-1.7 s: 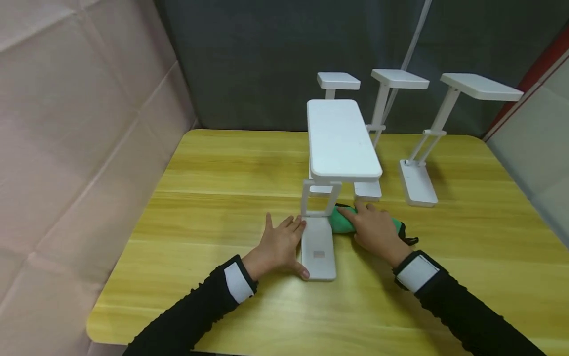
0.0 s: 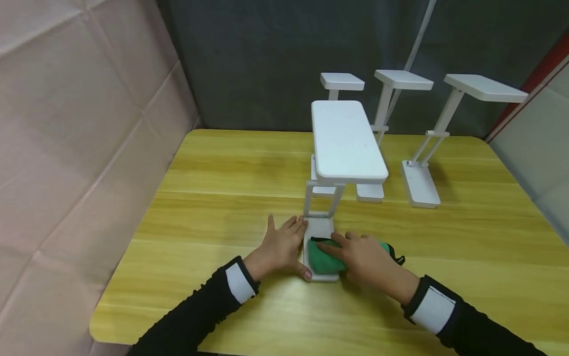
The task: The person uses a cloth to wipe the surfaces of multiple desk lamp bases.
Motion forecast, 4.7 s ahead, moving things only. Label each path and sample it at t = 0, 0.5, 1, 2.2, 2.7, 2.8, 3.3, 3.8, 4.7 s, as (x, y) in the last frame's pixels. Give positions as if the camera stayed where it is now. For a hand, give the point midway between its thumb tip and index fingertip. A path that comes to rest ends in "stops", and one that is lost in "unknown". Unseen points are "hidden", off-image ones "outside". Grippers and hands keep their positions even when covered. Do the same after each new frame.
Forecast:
green cloth with black trim: (343, 256) (342, 241) (332, 263) hidden (365, 227) (365, 231) (373, 281) (331, 299) (346, 290)
right hand: (335, 257) (335, 242) (323, 265) unknown

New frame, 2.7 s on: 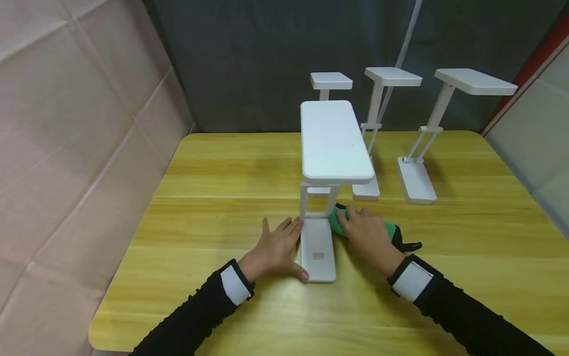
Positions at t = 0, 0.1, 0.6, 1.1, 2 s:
green cloth with black trim: (361, 225) (360, 230) (370, 279) (328, 300) (342, 290)
right hand: (347, 221) (346, 228) (354, 281) (315, 300) (323, 293)

